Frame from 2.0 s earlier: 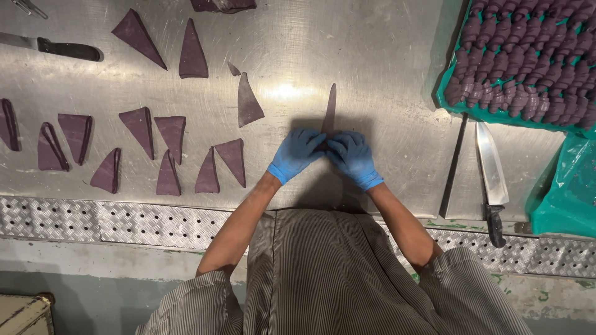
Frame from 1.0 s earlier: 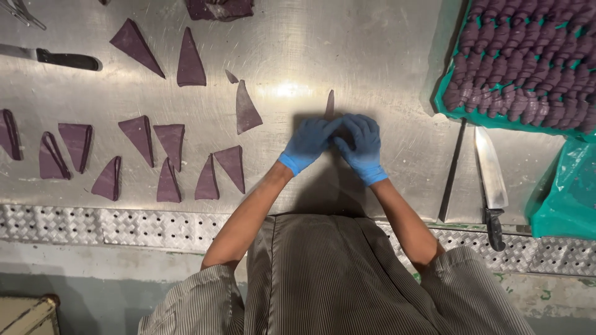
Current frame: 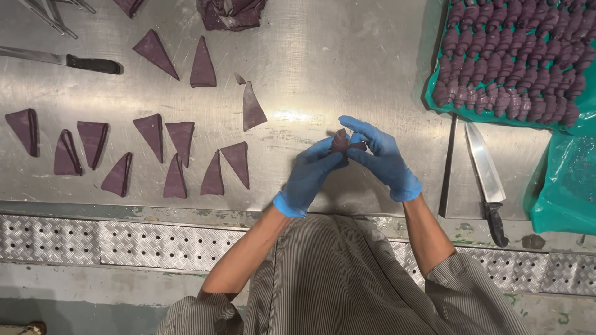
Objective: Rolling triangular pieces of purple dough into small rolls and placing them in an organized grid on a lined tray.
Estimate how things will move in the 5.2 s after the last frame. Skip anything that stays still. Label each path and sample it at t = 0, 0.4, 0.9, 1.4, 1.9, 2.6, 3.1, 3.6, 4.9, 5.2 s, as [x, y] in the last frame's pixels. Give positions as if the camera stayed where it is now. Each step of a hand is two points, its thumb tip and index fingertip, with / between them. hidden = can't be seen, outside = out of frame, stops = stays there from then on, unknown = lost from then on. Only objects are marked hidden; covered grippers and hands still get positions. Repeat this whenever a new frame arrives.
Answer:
purple dough piece: [341, 146] [344, 143] [348, 143] [349, 143] [355, 139] outside outside outside hidden hidden
pale purple dough piece: [252, 110] [252, 110] [252, 110] [252, 110] [252, 110] [252, 110] [269, 22] [262, 76] [331, 191] [344, 214]
left hand: [337, 155]/[345, 139] [341, 153]/[348, 149] [343, 154]/[352, 134] [346, 152]/[354, 134] [351, 151]/[354, 124] [311, 71]/[290, 55] [254, 96]/[234, 75] [255, 119]/[245, 114] [324, 173]/[333, 159] [344, 190]/[341, 168]
right hand: [348, 154]/[344, 122] [356, 151]/[353, 118] [356, 149]/[356, 114] [364, 143]/[363, 111] [368, 142]/[368, 113] outside outside outside [340, 170]/[344, 161] [354, 171]/[348, 162]

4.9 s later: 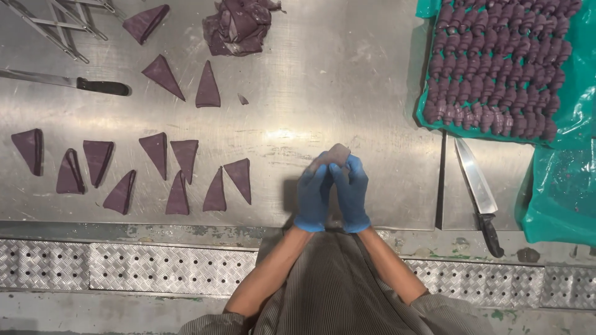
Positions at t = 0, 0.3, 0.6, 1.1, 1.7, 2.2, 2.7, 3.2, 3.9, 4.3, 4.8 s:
pale purple dough piece: [332, 157] [338, 167] [337, 171] [323, 180] [318, 186] [319, 177] [317, 159] [317, 176] stops
left hand: [321, 169]/[329, 157] [340, 185]/[336, 165] [340, 195]/[333, 170] [331, 203]/[322, 195] [330, 224]/[320, 206] [338, 224]/[324, 194] [341, 225]/[325, 197] [310, 206]/[305, 186] [302, 201]/[301, 196] [307, 190]/[305, 181] [308, 203]/[311, 196]
right hand: [335, 167]/[338, 159] [348, 166]/[342, 159] [346, 165]/[338, 156] [325, 167]/[319, 164] [315, 171]/[311, 167] [315, 154]/[310, 155] [312, 101]/[307, 106] [325, 209]/[327, 186] [325, 201]/[326, 196] [326, 196]/[326, 190] [321, 203]/[326, 193]

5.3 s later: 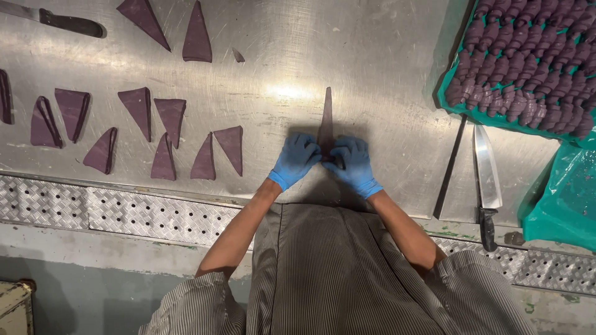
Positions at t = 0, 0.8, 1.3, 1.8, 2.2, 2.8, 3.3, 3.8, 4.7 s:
pale purple dough piece: [326, 140] [326, 136] [327, 135] [328, 131] [327, 127] [329, 113] [333, 102] [343, 115] [360, 116]
left hand: [320, 157]/[316, 151] [315, 158]/[319, 149] [316, 156]/[320, 146] [322, 153]/[321, 137] [324, 148]/[323, 130] [323, 132]/[336, 112] [319, 107]/[329, 106] [332, 120]/[332, 100] [345, 121]/[353, 100]
right hand: [325, 163]/[335, 152] [331, 157]/[331, 149] [330, 155]/[331, 142] [329, 151]/[332, 140] [328, 147]/[331, 133] [331, 134]/[336, 118] [331, 114]/[334, 81] [353, 119]/[352, 86] [367, 117]/[367, 83]

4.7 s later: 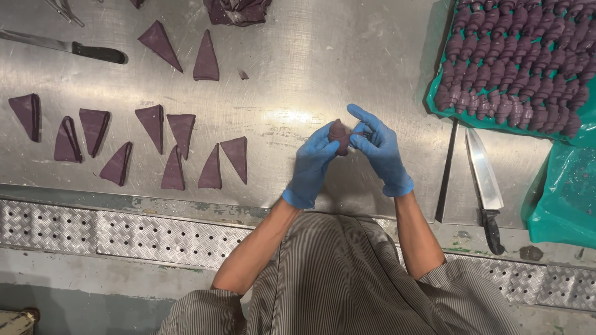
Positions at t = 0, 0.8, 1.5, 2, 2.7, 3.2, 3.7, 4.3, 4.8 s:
pale purple dough piece: [340, 137] [407, 88] outside outside outside hidden hidden hidden hidden
purple dough piece: [206, 60] [206, 60] [206, 60] [206, 60] [135, 46] [272, 178] [286, 199] [295, 199] [302, 180]
left hand: [334, 143]/[341, 124] [377, 96]/[373, 77] [344, 136]/[332, 113] [192, 90]/[168, 83] [193, 58]/[187, 53] [292, 165]/[280, 122] [292, 182]/[290, 143] [299, 182]/[297, 152] [298, 177]/[297, 154]
right hand: [355, 139]/[353, 109] [391, 106]/[382, 94] outside [465, 53]/[470, 50] [313, 129]/[319, 116] [295, 172]/[302, 143] [298, 190]/[307, 164] [310, 179]/[312, 174] [325, 177]/[335, 174]

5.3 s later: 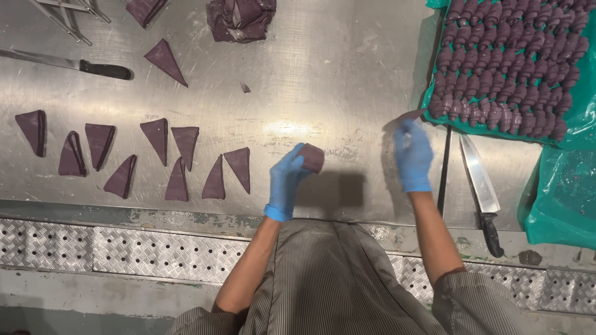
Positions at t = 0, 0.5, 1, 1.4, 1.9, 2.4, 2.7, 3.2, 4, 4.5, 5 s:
purple dough piece: [311, 158] [324, 163] [317, 167] [316, 163] [315, 140] [314, 156] [314, 161] stops
purple dough triangle: [409, 117] [372, 146] stops
left hand: [300, 158]/[302, 144] [317, 175]/[317, 159] [318, 203]/[304, 179] [336, 206]/[324, 176] [336, 209]/[324, 179] [311, 199]/[308, 171] [308, 188]/[305, 161] [300, 188]/[305, 179] [308, 188]/[305, 175] [303, 189]/[306, 183] [304, 183]/[308, 174]
right hand: [394, 130]/[402, 125] [332, 153]/[316, 154] [317, 161]/[312, 156] [317, 154]/[311, 153] [313, 87]/[308, 92] [324, 166]/[328, 145] [322, 188]/[325, 169] [321, 189]/[319, 180] [314, 186]/[320, 175] [320, 188]/[317, 177] [315, 186]/[315, 174]

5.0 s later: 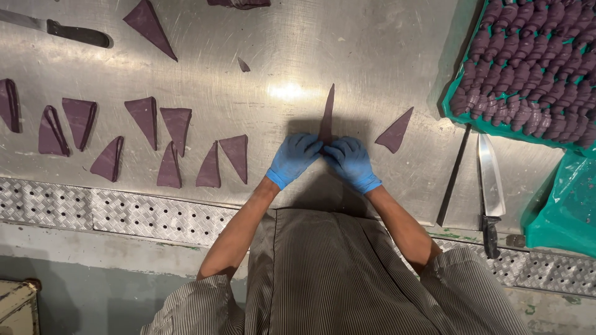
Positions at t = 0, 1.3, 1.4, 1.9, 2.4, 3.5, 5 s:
purple dough piece: [326, 132] [332, 105] [336, 106] [343, 128] [349, 131] [454, 100] outside
purple dough triangle: [395, 132] [395, 132] [395, 132] [395, 132] [395, 132] hidden [384, 117]
left hand: [315, 155]/[320, 146] [334, 111]/[336, 101] [331, 106]/[334, 98] [336, 132]/[344, 115] [345, 141]/[358, 126] [450, 108]/[456, 86] [381, 134]/[375, 121]
right hand: [327, 159]/[327, 146] [327, 124]/[347, 89] [328, 121]/[344, 80] [354, 138]/[353, 100] [358, 142]/[359, 102] [464, 107]/[478, 70] outside

